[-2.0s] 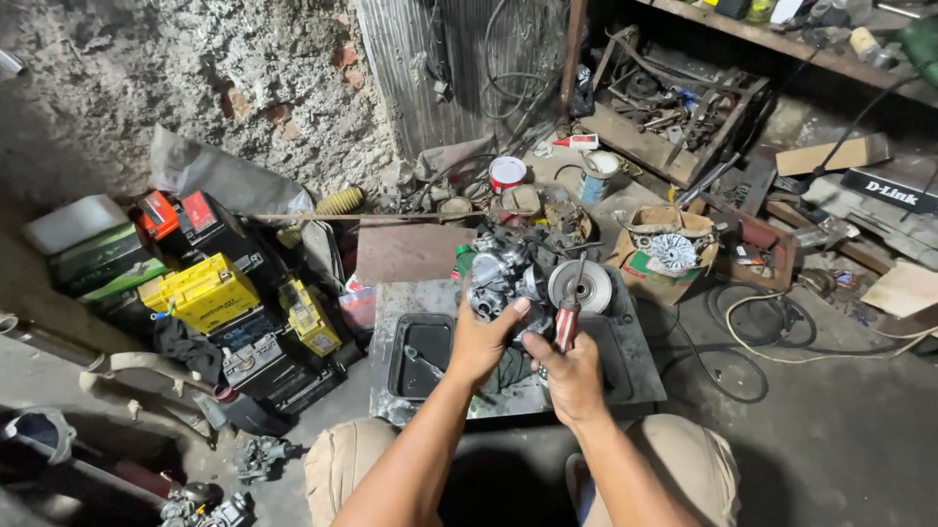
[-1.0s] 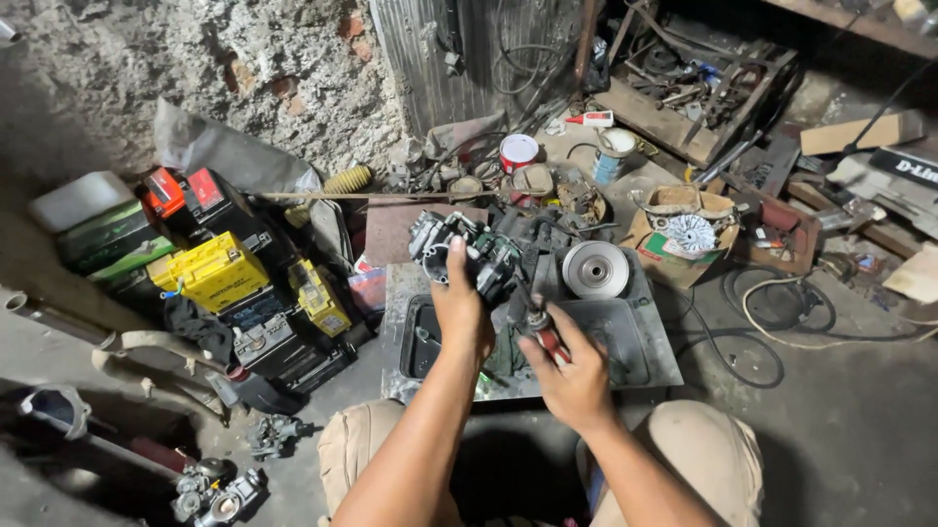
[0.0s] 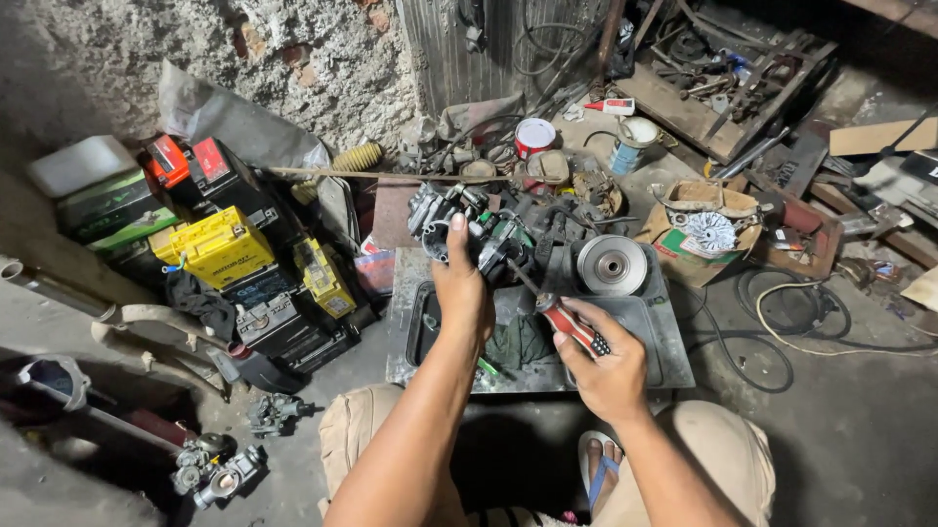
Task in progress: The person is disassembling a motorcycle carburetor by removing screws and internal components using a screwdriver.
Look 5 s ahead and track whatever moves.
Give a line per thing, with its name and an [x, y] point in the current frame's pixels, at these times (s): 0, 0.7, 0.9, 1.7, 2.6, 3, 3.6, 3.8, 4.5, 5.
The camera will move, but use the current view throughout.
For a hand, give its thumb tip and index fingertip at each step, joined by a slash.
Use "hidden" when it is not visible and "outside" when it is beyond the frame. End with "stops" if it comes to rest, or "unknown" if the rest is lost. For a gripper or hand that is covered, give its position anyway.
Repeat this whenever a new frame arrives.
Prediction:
silver and black carburetor: [463, 231] [477, 237] [468, 242] [465, 233] [452, 235] [449, 236] stops
screwdriver with American flag handle: [558, 310] [564, 331] [567, 322] [564, 297] [565, 293] [563, 293] [563, 295] [561, 298] [556, 293] [554, 291]
left hand: [455, 214]/[457, 220] [494, 246]/[472, 234] [481, 247]/[473, 237] [476, 243]/[465, 234] [469, 242]/[436, 227] [467, 241]/[435, 227] [467, 244]/[432, 231] [466, 242]/[440, 229] stops
right hand: [557, 340]/[562, 309] [604, 344]/[595, 326] [596, 347]/[615, 306] [606, 315]/[613, 286] [633, 297]/[603, 281] [619, 298]/[595, 288] [621, 303]/[598, 292] [626, 300]/[589, 296] [605, 298]/[591, 286] [602, 306]/[589, 285]

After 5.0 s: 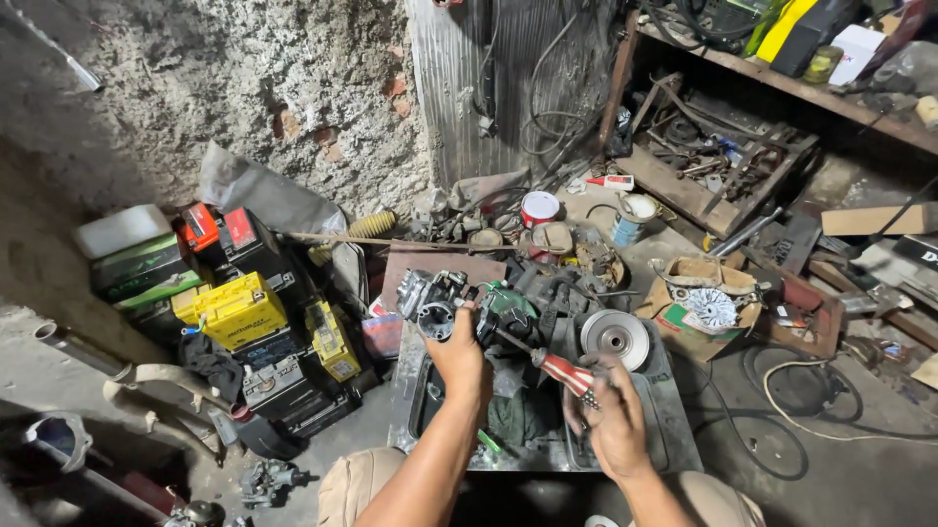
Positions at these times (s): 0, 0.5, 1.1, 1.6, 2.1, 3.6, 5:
left hand: [464, 309]/[444, 298] [465, 308]/[449, 300] [458, 315]/[449, 306] [457, 311]/[451, 305] [453, 308]/[451, 307] [466, 308]/[456, 312] [464, 310]/[468, 311]
right hand: [597, 381]/[585, 359] [594, 380]/[588, 357] [604, 387]/[585, 376] [592, 396]/[585, 371] [582, 392]/[589, 361] [621, 378]/[593, 373] [601, 379]/[592, 362]

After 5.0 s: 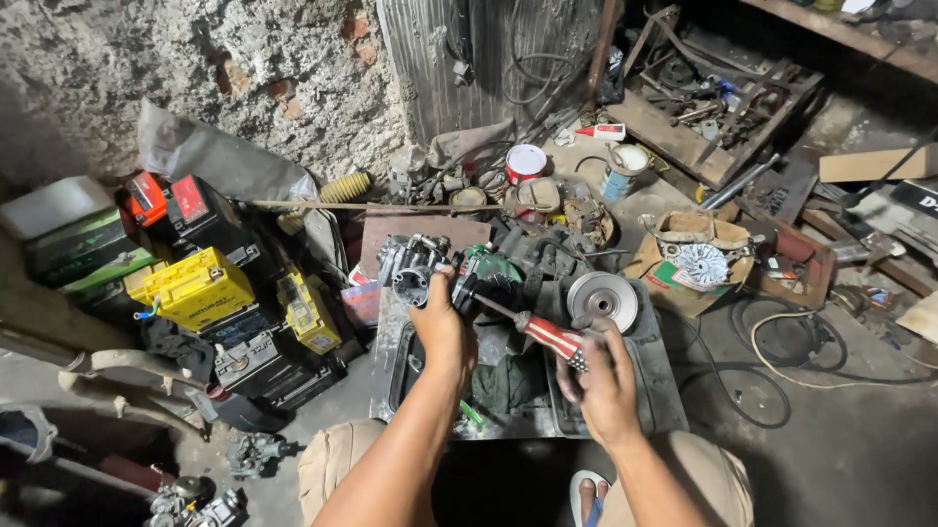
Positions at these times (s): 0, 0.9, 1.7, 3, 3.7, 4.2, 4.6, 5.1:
screwdriver with American flag handle: [533, 326] [538, 346] [539, 337] [536, 327] [544, 354] [547, 338] [539, 330] [542, 332]
right hand: [586, 342]/[577, 325] [601, 365]/[582, 341] [573, 369]/[591, 326] [596, 325]/[563, 321] [631, 358]/[578, 346] [582, 372]/[602, 336] [602, 347]/[590, 325] [579, 358]/[593, 321]

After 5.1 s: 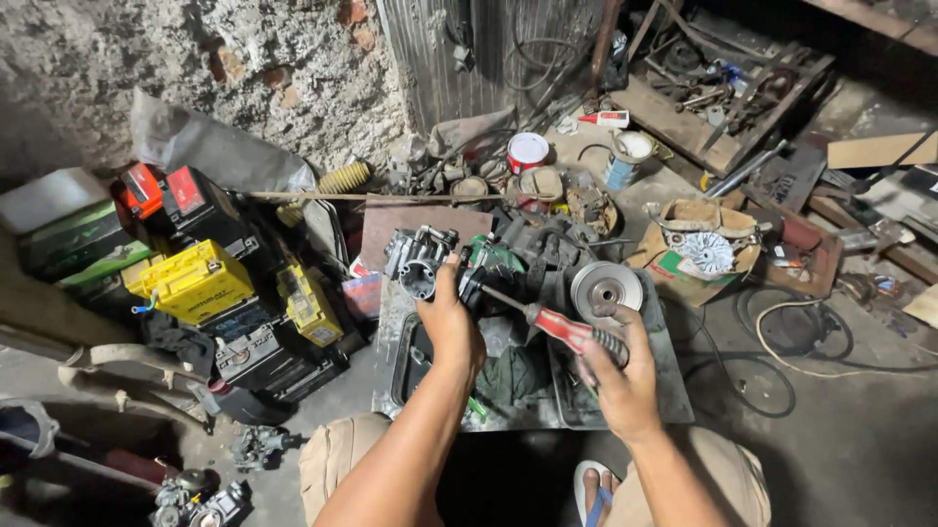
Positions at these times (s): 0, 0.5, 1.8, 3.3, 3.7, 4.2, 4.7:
left hand: [448, 264]/[449, 260] [453, 266]/[442, 273] [460, 256]/[452, 253] [445, 280]/[437, 274] [438, 281]/[431, 270] [445, 257]/[436, 264] [438, 255]/[444, 260]
right hand: [589, 349]/[602, 311] [637, 339]/[602, 330] [621, 312]/[595, 304] [636, 347]/[601, 325] [606, 338]/[576, 332] [584, 349]/[604, 307] [592, 317]/[557, 305]

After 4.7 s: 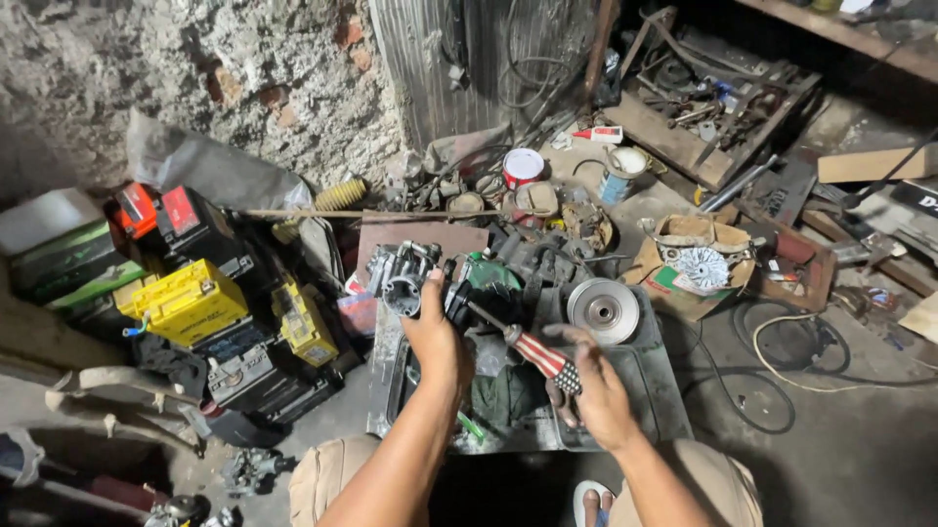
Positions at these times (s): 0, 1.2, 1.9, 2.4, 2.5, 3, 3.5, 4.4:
silver and black carburetor: [415, 281] [421, 296] [433, 283] [432, 282] [434, 287] [423, 302] [423, 296] [430, 275]
screwdriver with American flag handle: [526, 346] [543, 350] [545, 340] [551, 340] [550, 344] [552, 365] [544, 354] [546, 333]
left hand: [430, 279]/[437, 284] [434, 299]/[429, 297] [449, 283]/[445, 285] [448, 283]/[440, 285] [449, 288]/[444, 279] [443, 299]/[434, 305] [438, 297]/[433, 303] [448, 268]/[432, 273]
right hand: [585, 344]/[550, 330] [583, 381]/[592, 341] [598, 351]/[581, 341] [583, 367]/[598, 334] [621, 349]/[594, 341] [588, 385]/[602, 354] [606, 363]/[590, 353] [602, 344]/[593, 329]

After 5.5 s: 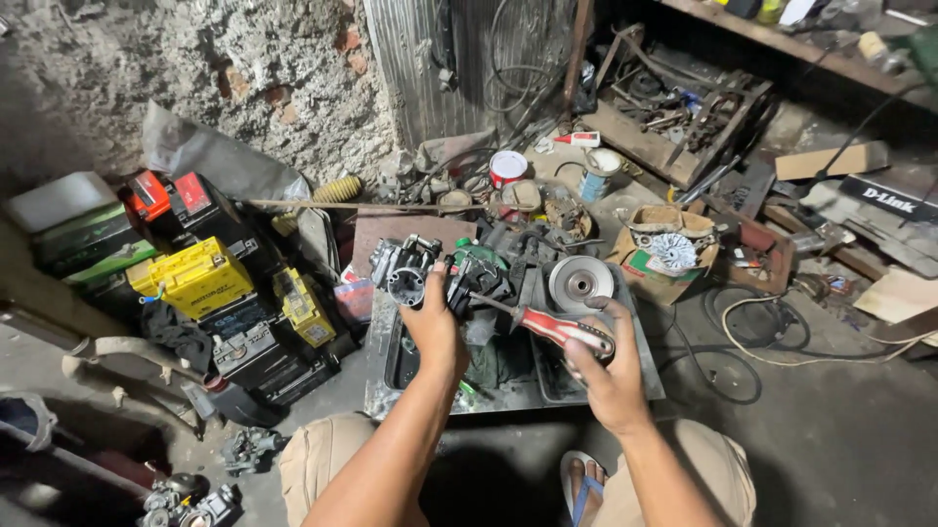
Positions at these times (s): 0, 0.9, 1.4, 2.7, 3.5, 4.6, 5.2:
right hand: [571, 352]/[594, 305] [580, 327]/[582, 304] [599, 307]/[577, 302] [593, 327]/[570, 316] [575, 325]/[576, 307] [584, 320]/[582, 301] [596, 329]/[568, 314]

